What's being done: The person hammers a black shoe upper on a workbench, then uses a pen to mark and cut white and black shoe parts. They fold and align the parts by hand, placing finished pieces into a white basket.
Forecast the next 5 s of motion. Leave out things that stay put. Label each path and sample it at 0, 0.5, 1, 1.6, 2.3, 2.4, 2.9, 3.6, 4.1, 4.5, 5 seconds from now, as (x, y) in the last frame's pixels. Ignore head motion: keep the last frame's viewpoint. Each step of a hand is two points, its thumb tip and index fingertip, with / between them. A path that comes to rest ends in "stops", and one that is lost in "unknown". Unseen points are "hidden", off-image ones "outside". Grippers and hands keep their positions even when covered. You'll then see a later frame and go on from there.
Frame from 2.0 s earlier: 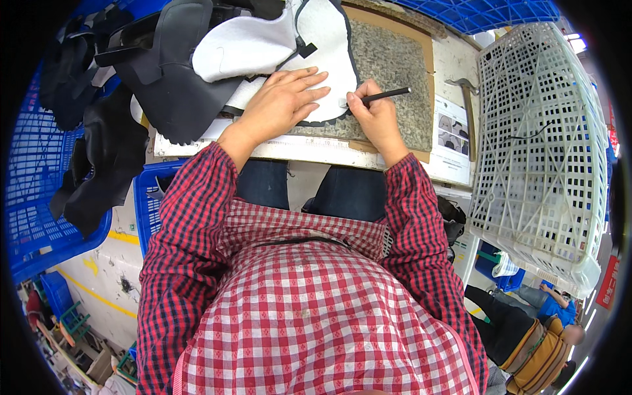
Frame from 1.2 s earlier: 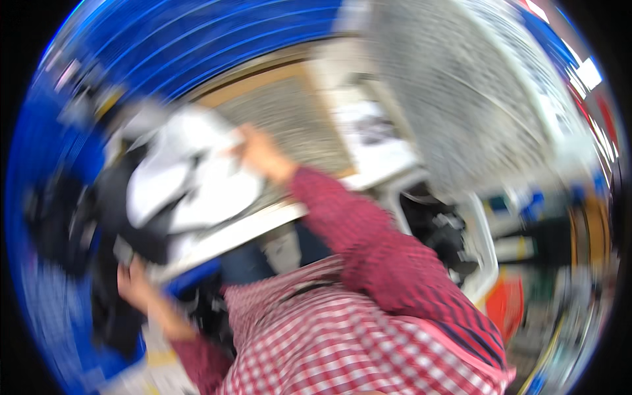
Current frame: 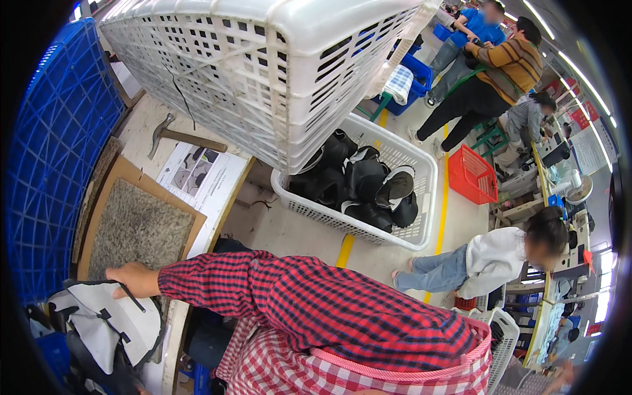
black pen: (132, 297) (110, 218) (178, 250) (149, 254) (154, 258) (155, 252) (162, 272) (169, 260) (165, 278) (144, 304) (141, 298)
white-lined shoe upper: (111, 321) (86, 243) (83, 217) stops
black leather shoe upper: (99, 373) (63, 326) (115, 289) (120, 271) (121, 278) (120, 277) (102, 289) stops
black leather shoe upper: outside outside outside outside outside outside outside outside (120, 342) (127, 340) (130, 337)
left hand: outside/(122, 390) (82, 339)/(70, 319) (165, 308)/(148, 287) (151, 272)/(139, 262) (151, 277)/(138, 267) (149, 270)/(137, 259) (166, 394)/(157, 393) unknown
right hand: (118, 299)/(115, 281) (99, 210)/(103, 197) (148, 261)/(146, 261) (142, 282)/(146, 271) (148, 283)/(151, 274) (149, 280)/(152, 272) (146, 286)/(147, 283) (151, 276)/(152, 277) (153, 296)/(148, 296) (142, 330)/(141, 322) (140, 322)/(143, 314)

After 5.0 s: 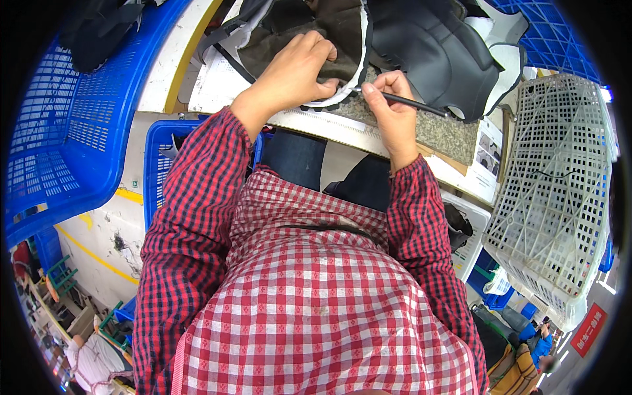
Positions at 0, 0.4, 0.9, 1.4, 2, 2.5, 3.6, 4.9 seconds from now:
black pen: (407, 102) (387, 97) (398, 97) (502, 129) (478, 199) (433, 162) (407, 113) (367, 89)
black leather shoe upper: (434, 57) (434, 57) (434, 57) (475, 71) (500, 119) stops
black leather shoe upper: (296, 47) (293, 47) (297, 44) (308, 33) (424, 60) stops
black leather shoe upper: hidden hidden hidden hidden hidden hidden (300, 56) (275, 46)
black leather shoe upper: hidden hidden hidden hidden hidden hidden (217, 2) outside
left hand: (332, 75)/(329, 55) (322, 65)/(327, 53) (326, 72)/(328, 54) outside (200, 4)/outside unknown
right hand: (362, 86)/(373, 91) (344, 85)/(359, 95) (352, 84)/(362, 90) (493, 105)/(487, 100) (480, 181)/(469, 183) (408, 147)/(402, 153) (367, 96)/(379, 105) (344, 79)/(370, 69)

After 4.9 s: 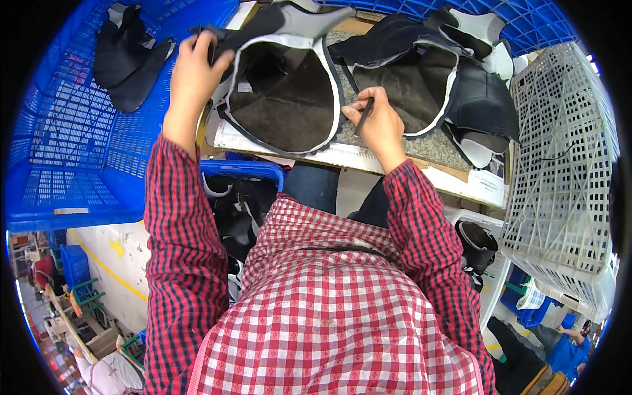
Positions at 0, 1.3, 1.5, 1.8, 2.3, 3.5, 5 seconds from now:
black pen: (364, 116) (437, 93) (272, 135) (307, 99) (407, 121) (380, 98) (384, 115)
black leather shoe upper: (284, 89) (420, 28) (428, 42) stops
black leather shoe upper: (219, 47) (200, 86) (216, 107) (210, 97) (305, 53) (296, 55) (280, 47)
left hand: (233, 52)/(220, 38) (121, 79)/(127, 81) (161, 68)/(163, 79) (186, 26)/outside (327, 119)/(325, 91) (329, 87)/(325, 81) (126, 90)/(126, 94)
right hand: (343, 110)/(365, 98) (404, 62)/(436, 51) (261, 133)/(263, 114) (286, 89)/(299, 76) (384, 98)/(377, 103) (346, 90)/(360, 99) (355, 100)/(353, 106)

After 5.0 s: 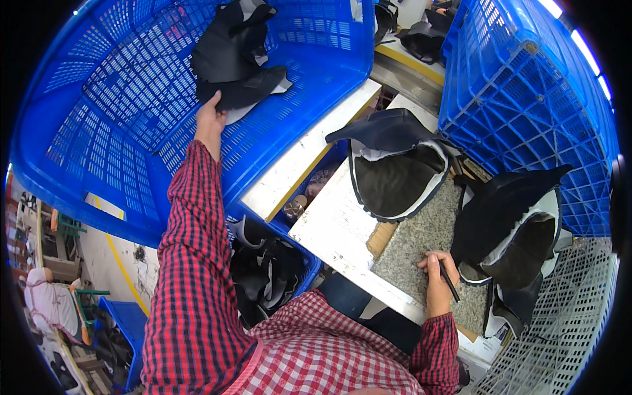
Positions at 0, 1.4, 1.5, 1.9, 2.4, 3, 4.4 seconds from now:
black pen: (447, 279) (436, 269) (435, 269) (435, 269) (451, 281) stops
black leather shoe upper: (242, 91) (385, 204) (383, 206) (383, 200) (351, 181) stops
black leather shoe upper: (232, 44) (232, 44) (232, 44) (232, 44) (232, 44) (244, 95) (390, 216)
left hand: (218, 91)/(215, 94) (390, 260)/(418, 235) (390, 259)/(418, 230) (388, 264)/(416, 228) (407, 213)/(420, 187) (211, 73)/(207, 74) (415, 247)/(412, 237)
right hand: (432, 256)/(426, 258) (409, 252)/(415, 259) (408, 252)/(415, 259) (406, 253)/(412, 261) (430, 258)/(430, 263) (420, 260)/(420, 265) (421, 268)/(426, 275)

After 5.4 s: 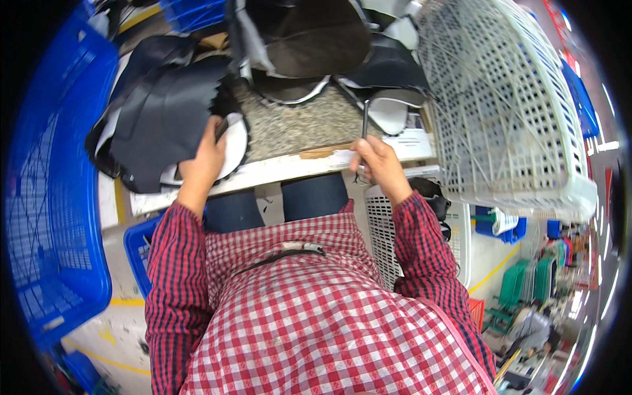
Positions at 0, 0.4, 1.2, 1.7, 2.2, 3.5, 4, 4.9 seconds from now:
black pen: (364, 128) (385, 150) hidden hidden hidden hidden hidden hidden
black leather shoe upper: (173, 123) (172, 126) (176, 126) (179, 120) (201, 137) (156, 142) (159, 141) (154, 125)
left hand: (223, 135)/(218, 122) (224, 142)/(216, 126) (155, 96)/(135, 89) (136, 183)/(110, 147) (192, 171)/(176, 158) (164, 222)/(166, 208) (163, 235)/(172, 220) (132, 210)/(145, 190)
right hand: (357, 142)/(351, 150) (391, 163)/(388, 163) (354, 108)/(354, 107) (347, 189)/(338, 140) (248, 169)/(252, 156) (225, 230)/(218, 207) (204, 178)/(209, 178) (252, 140)/(212, 166)

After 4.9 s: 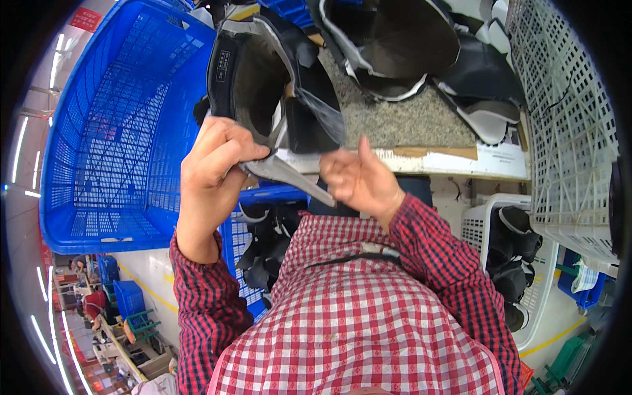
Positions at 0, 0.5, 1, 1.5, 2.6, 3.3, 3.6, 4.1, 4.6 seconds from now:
black leather shoe upper: (275, 99) (325, 103) (330, 112) (323, 138) (318, 139) (270, 71) (297, 74) (272, 126) (279, 120)
left hand: (239, 169)/(260, 150) (283, 165)/(298, 151) (286, 161)/(295, 148) (287, 183)/(298, 168) (305, 195)/(302, 178) (351, 168)/(385, 145) (332, 159)/(354, 142) (253, 125)/(259, 121) (295, 172)/(290, 146)
right hand: (362, 132)/(322, 150) (339, 137)/(309, 102) (345, 122)/(334, 106) (361, 164)/(346, 152) (367, 199)/(345, 174) (311, 71)/(313, 62) (356, 86)/(348, 82) (320, 88)/(316, 94) (321, 119)/(317, 118)

